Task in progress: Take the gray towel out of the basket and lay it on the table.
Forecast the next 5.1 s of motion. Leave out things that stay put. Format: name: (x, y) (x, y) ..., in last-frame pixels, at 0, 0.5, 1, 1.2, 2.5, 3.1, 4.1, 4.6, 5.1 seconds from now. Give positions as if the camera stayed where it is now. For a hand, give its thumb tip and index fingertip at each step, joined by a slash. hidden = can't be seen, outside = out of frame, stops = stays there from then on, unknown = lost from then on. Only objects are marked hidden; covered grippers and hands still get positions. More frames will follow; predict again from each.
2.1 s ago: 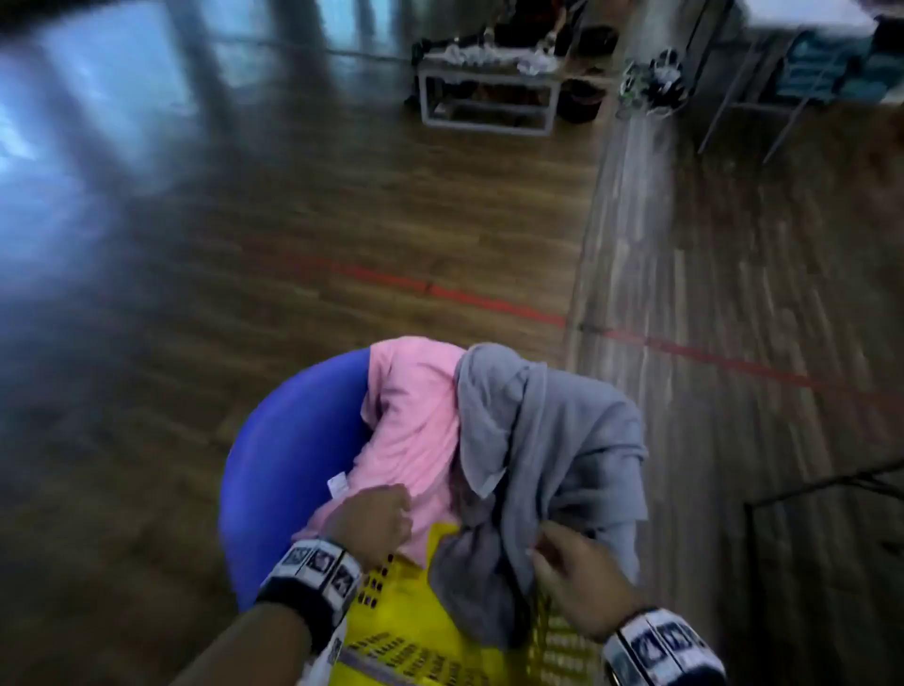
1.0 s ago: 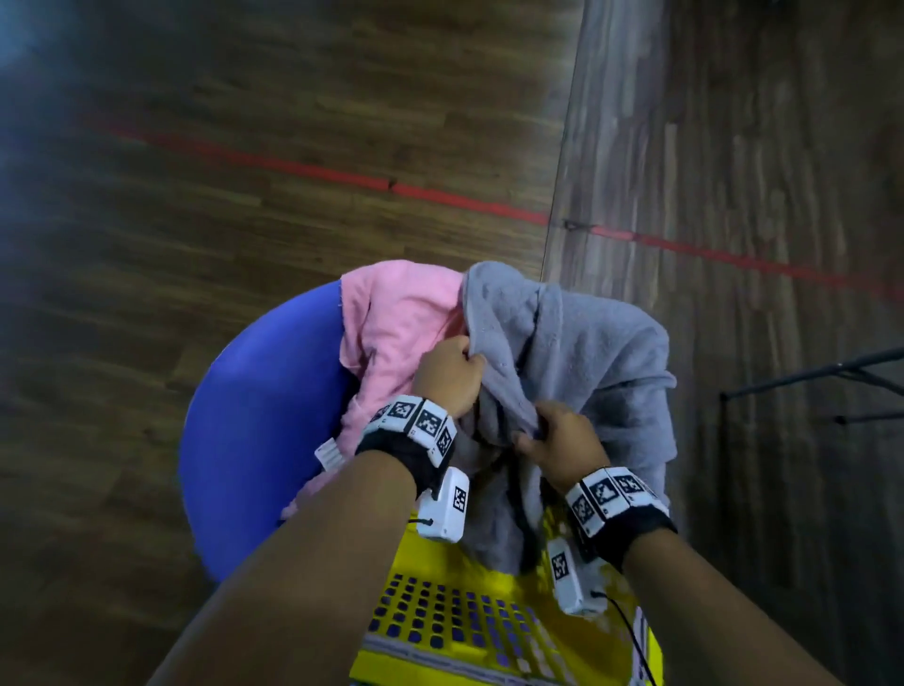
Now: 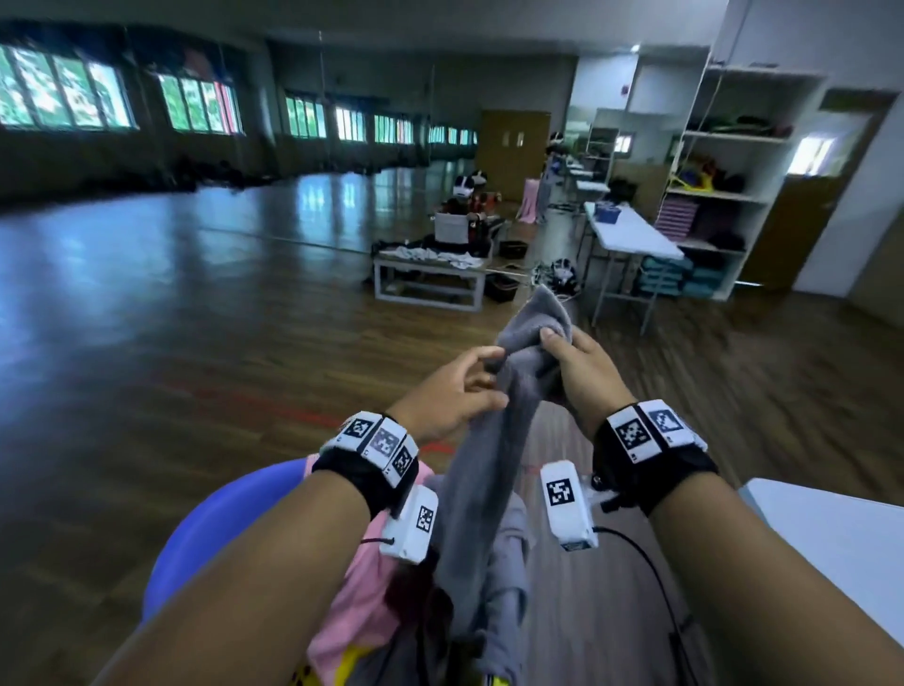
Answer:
gray towel: (483, 474) (487, 459) (484, 436) (478, 404) (729, 476) (700, 438) (716, 375) (677, 341) (672, 416)
left hand: (505, 399)/(506, 357) (401, 406)/(398, 415) (461, 384)/(463, 392) (419, 307)/(424, 317) (621, 374)/(622, 368) (696, 272)/(701, 277) (758, 243)/(724, 252) (676, 225)/(676, 230) (622, 334)/(619, 329)
right hand: (540, 332)/(530, 335) (589, 277)/(587, 263) (570, 252)/(568, 235) (612, 281)/(606, 282) (903, 367)/(888, 352) (837, 328)/(828, 339) (786, 232)/(796, 255) (789, 272)/(795, 275) (858, 331)/(852, 333)

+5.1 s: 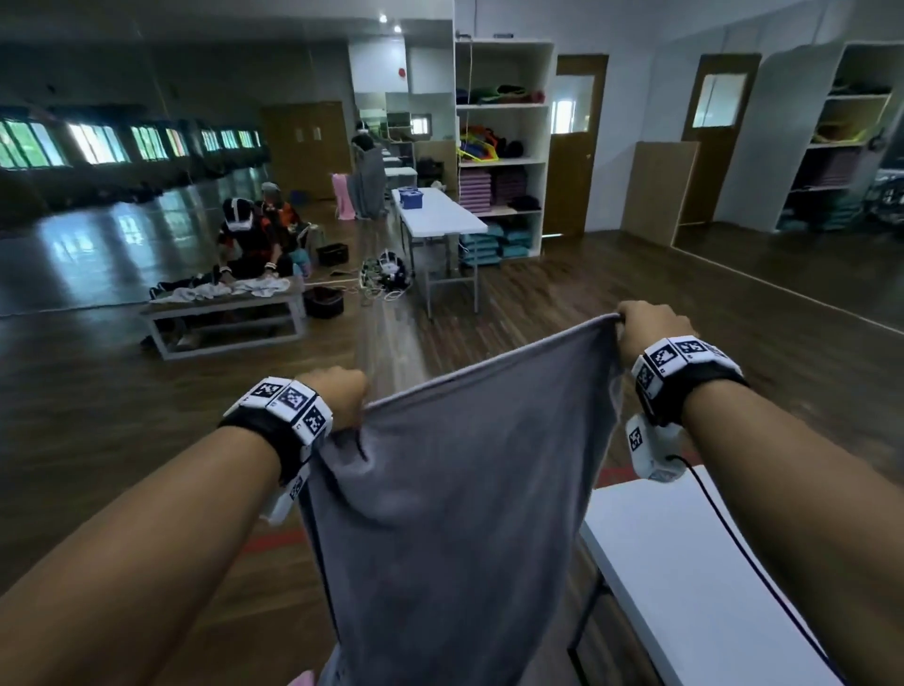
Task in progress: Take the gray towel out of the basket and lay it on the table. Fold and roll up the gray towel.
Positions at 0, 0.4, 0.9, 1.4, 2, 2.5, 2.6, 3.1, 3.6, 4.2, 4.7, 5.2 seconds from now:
gray towel: (459, 509) (506, 456) (612, 324) (751, 382) outside outside outside outside outside outside outside outside
left hand: (356, 419)/(349, 412) (425, 364)/(420, 375) (629, 236)/(623, 257) (775, 351)/(765, 364) outside unknown
right hand: (625, 330)/(620, 331) (625, 330)/(614, 325) (747, 219)/(736, 232) outside outside unknown

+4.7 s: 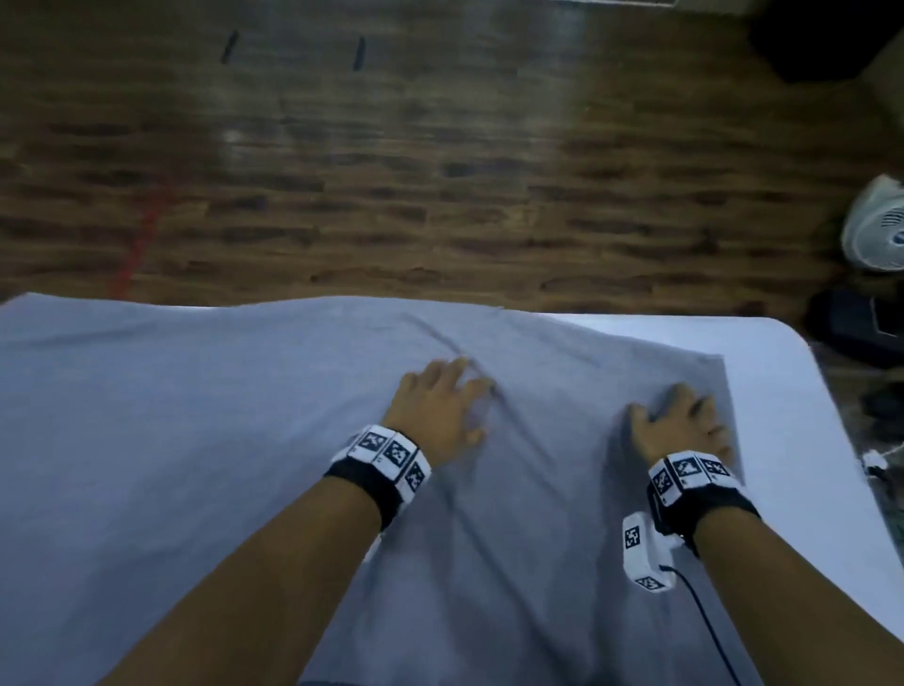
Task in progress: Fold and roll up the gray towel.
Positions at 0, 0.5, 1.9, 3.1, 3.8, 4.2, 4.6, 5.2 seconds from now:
gray towel: (339, 474) (424, 440) (170, 516) outside outside (261, 613) (299, 674) (384, 667)
left hand: (487, 431)/(489, 374) (617, 399)/(599, 347) outside outside outside outside outside outside
right hand: (639, 407)/(680, 391) (697, 358)/(726, 335) outside/(104, 668) outside outside outside/(570, 660) outside outside

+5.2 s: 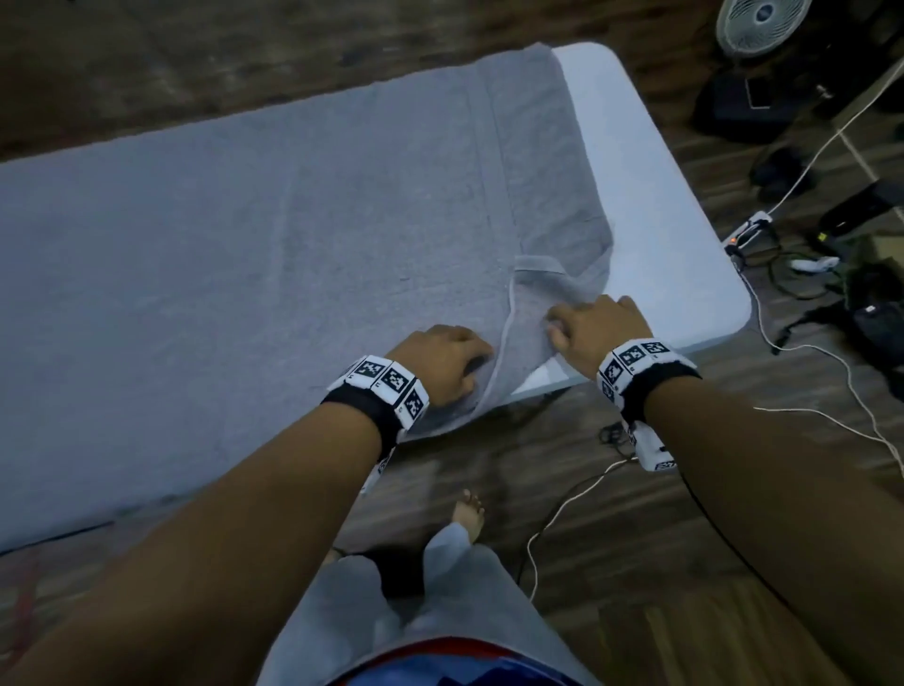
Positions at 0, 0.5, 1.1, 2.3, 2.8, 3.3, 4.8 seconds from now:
gray towel: (297, 269) (316, 276) (346, 264) (356, 236) (394, 193) (418, 208) (417, 173)
left hand: (474, 378)/(489, 347) (480, 400)/(491, 371) (492, 388)/(505, 374) (533, 258)/(522, 245) (568, 238)/(529, 241) (620, 271)/(591, 273) (644, 322)/(636, 321)
right hand: (553, 327)/(556, 323) (537, 329)/(536, 294) (661, 357)/(662, 337) (617, 206)/(578, 213) (590, 181)/(573, 184) (578, 174)/(581, 170) (559, 210)/(557, 181)

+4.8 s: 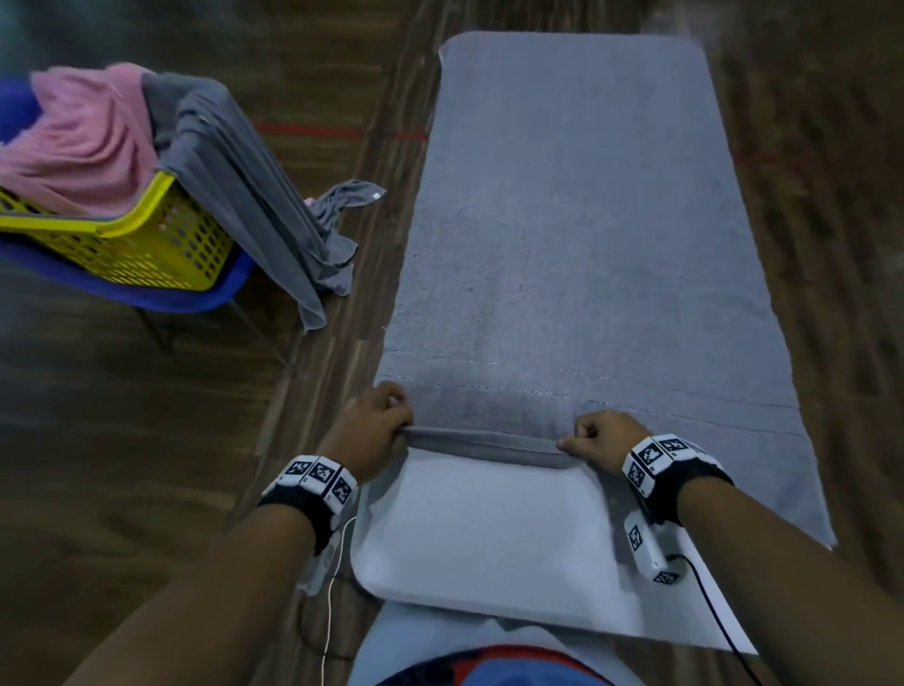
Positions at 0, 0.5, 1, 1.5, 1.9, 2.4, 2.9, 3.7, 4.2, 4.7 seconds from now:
gray towel: (586, 255) (574, 254) (594, 271) (611, 273) (614, 278) (605, 271) (574, 248) (558, 235) (586, 247) (614, 259)
left hand: (396, 442)/(401, 432) (361, 423)/(362, 411) (472, 472)/(486, 448) (502, 441)/(494, 427) (494, 447)/(488, 433) (446, 446)/(446, 432) (408, 414)/(407, 409) (374, 373)/(366, 379) (470, 443)/(471, 414) (498, 423)/(474, 398)
right hand: (557, 443)/(591, 449) (553, 441)/(591, 450) (617, 479)/(633, 476) (787, 495)/(767, 480) (799, 496)/(806, 476) (650, 501)/(660, 490) (569, 423)/(575, 431) (564, 411)/(572, 422) (667, 465)/(670, 454) (791, 478)/(777, 469)

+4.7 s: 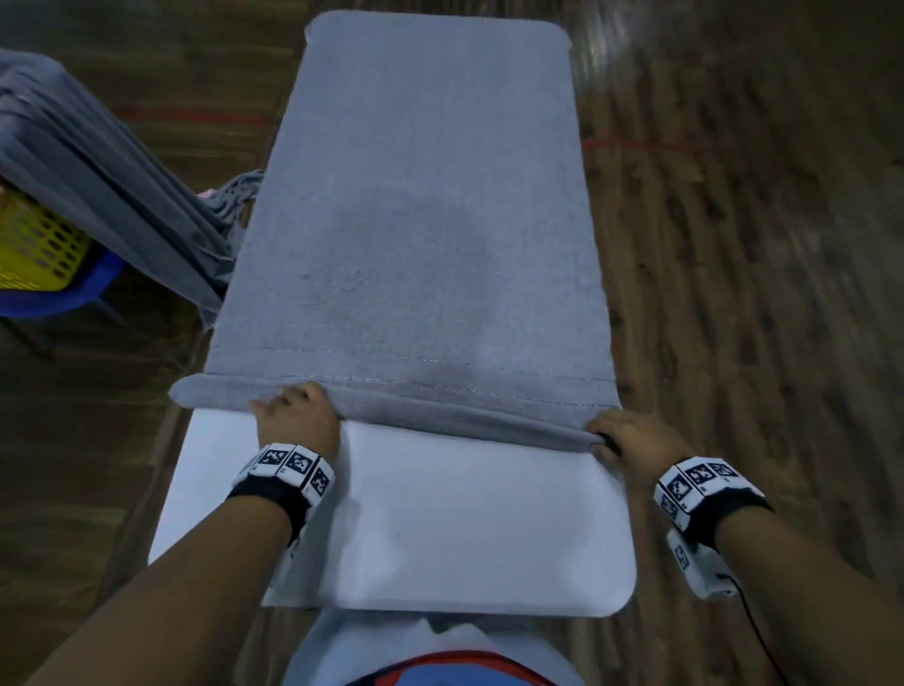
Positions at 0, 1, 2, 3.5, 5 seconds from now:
gray towel: (424, 240) (433, 235) (387, 216) (400, 219) (405, 210)
left hand: (317, 412)/(296, 388) (304, 392)/(299, 381) (200, 357)/(210, 352) (249, 371)/(257, 357) (251, 355)/(257, 358)
right hand: (594, 446)/(587, 438) (543, 421)/(549, 423) (483, 399)/(492, 382) (487, 383)/(494, 375) (545, 369)/(547, 368)

